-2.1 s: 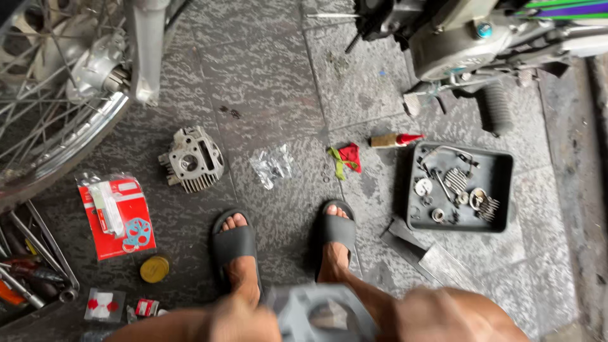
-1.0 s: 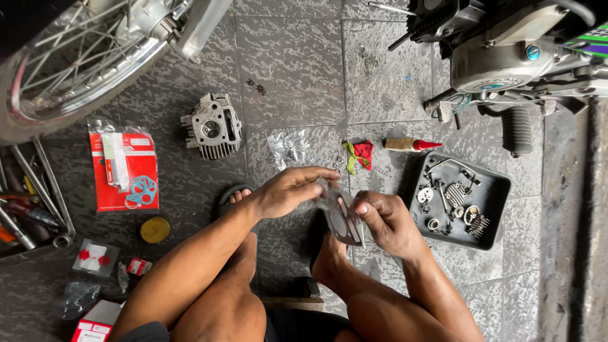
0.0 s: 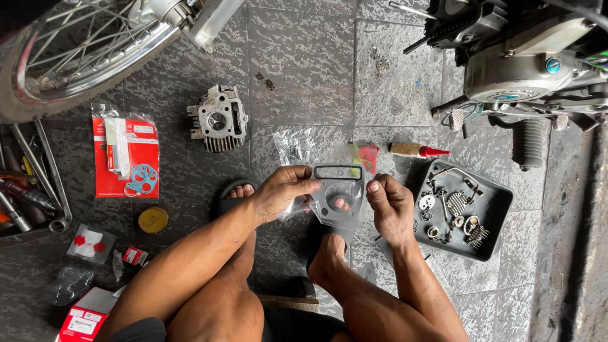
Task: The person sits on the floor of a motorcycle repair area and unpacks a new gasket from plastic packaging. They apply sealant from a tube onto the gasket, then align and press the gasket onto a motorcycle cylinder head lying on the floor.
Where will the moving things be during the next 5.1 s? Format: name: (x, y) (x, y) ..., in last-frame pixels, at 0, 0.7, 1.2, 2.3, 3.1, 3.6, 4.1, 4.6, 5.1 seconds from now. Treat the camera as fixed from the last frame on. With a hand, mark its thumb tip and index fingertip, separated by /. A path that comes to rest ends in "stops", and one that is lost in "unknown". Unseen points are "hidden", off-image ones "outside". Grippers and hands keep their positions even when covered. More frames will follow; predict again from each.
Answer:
metal cylinder head gasket: (338, 192) (245, 188) (292, 218) (346, 209) (384, 147) (384, 147) (384, 147) (384, 147) (363, 184)
clear plastic gasket bag: (338, 182) (394, 96) (359, 62) stops
small jar of blue grease: (153, 220) (153, 220) (153, 220) (312, 172) (322, 160) (313, 148) (319, 148) (352, 130) (354, 129)
round yellow jar lid: (153, 219) (153, 219) (153, 219) (313, 172) (335, 181) (298, 201) stops
left hand: (316, 184)/(318, 187) (253, 175)/(256, 180) (228, 194)/(226, 196) (310, 190)/(305, 143) (301, 151)/(312, 167) (289, 142)/(311, 151) (286, 146)/(308, 149) (301, 152)/(305, 162) (302, 183)/(303, 189)
right hand: (371, 184)/(372, 200) (397, 123)/(378, 126) (319, 193)/(317, 194) (353, 219)/(363, 217) (331, 194)/(343, 165) (323, 193)/(324, 166) (323, 188)/(312, 175) (326, 156)/(349, 123) (326, 217)/(373, 197)

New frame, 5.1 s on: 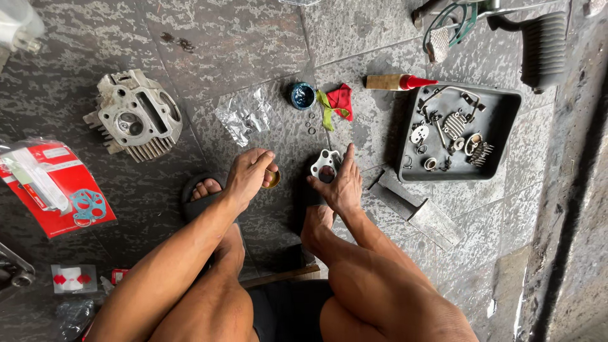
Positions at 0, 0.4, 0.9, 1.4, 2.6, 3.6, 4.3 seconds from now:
metal cylinder head gasket: (327, 167) (291, 168) (243, 229) hidden hidden hidden hidden
left hand: (269, 154)/(274, 158) (270, 150)/(308, 156) (236, 166)/(304, 136) (215, 153)/(296, 125) (209, 162)/(276, 94) (222, 173)/(277, 90) (239, 180)/(272, 93)
right hand: (308, 181)/(356, 145) (294, 193)/(337, 116) (289, 220)/(313, 130) (321, 180)/(301, 148) (301, 207)/(292, 164) (309, 211)/(308, 144) (291, 204)/(283, 136)

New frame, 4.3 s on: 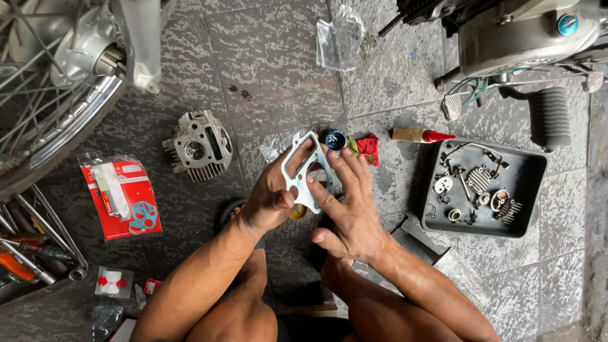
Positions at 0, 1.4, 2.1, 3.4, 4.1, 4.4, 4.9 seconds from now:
metal cylinder head gasket: (306, 172) (288, 171) (289, 169) (294, 165) (270, 180) (273, 183) (284, 184)
left hand: (283, 198)/(312, 137) (257, 190)/(295, 140) (259, 199)/(305, 147) (266, 204)/(311, 153) (235, 197)/(283, 149) (238, 196)/(286, 153) (252, 200)/(295, 153)
right hand: (320, 226)/(319, 170) (318, 195)/(293, 153) (300, 252)/(276, 195) (286, 249)/(281, 179) (335, 159)/(340, 140) (332, 154)/(334, 145) (308, 201)/(302, 145)

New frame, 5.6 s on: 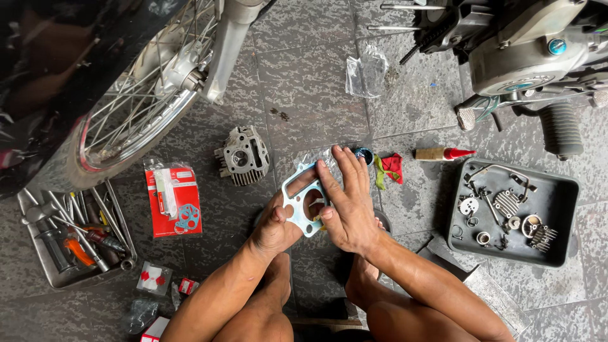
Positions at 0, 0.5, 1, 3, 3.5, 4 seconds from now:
metal cylinder head gasket: (306, 198) (297, 198) (298, 206) hidden hidden (317, 147)
left hand: (278, 215)/(323, 169) (271, 214)/(310, 161) (263, 223)/(314, 169) unknown
right hand: (321, 210)/(320, 162) (318, 225)/(313, 172) (315, 245)/(311, 180) unknown

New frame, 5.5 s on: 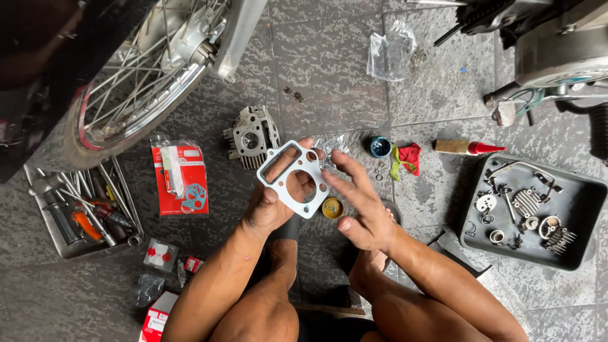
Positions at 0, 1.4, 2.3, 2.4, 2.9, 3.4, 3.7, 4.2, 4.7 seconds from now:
metal cylinder head gasket: (295, 179) (307, 186) (306, 193) (305, 192) (303, 192) (315, 199) (310, 200) (322, 216) (322, 219)
left hand: (264, 195)/(307, 143) (282, 213)/(310, 151) (275, 208)/(319, 160) (274, 206)/(318, 160) (275, 207)/(327, 161) (298, 219)/(338, 167) (284, 214)/(333, 169) (291, 214)/(347, 202) (289, 212)/(346, 207)
right hand: (343, 218)/(333, 173) (347, 221)/(341, 165) (368, 163)/(381, 148) (364, 179)/(372, 156) (339, 241)/(328, 185) (325, 269)/(308, 199) (370, 187)/(364, 161) (341, 201)/(335, 194) (345, 205)/(342, 203)

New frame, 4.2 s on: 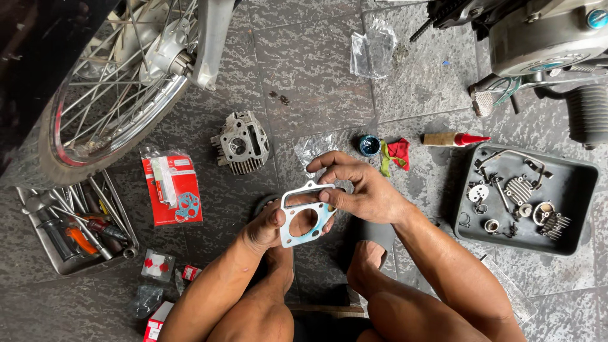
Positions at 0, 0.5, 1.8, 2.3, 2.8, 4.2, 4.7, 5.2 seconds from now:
metal cylinder head gasket: (307, 214) (307, 216) (319, 180) (320, 180) (320, 180) (335, 182) (336, 179) (332, 172)
left hand: (274, 213)/(332, 199) (272, 211)/(332, 204) (303, 209)/(308, 195) (300, 213)/(307, 207) (302, 211)/(307, 204) (310, 211)/(311, 208) (309, 208)/(311, 206) (305, 202)/(307, 201)
right hand: (324, 198)/(319, 191) (329, 201)/(327, 200) (349, 194)/(345, 191) (355, 195)/(347, 180) (357, 205)/(347, 194) (344, 200)/(338, 195) (356, 197)/(345, 195) (344, 217)/(351, 195)

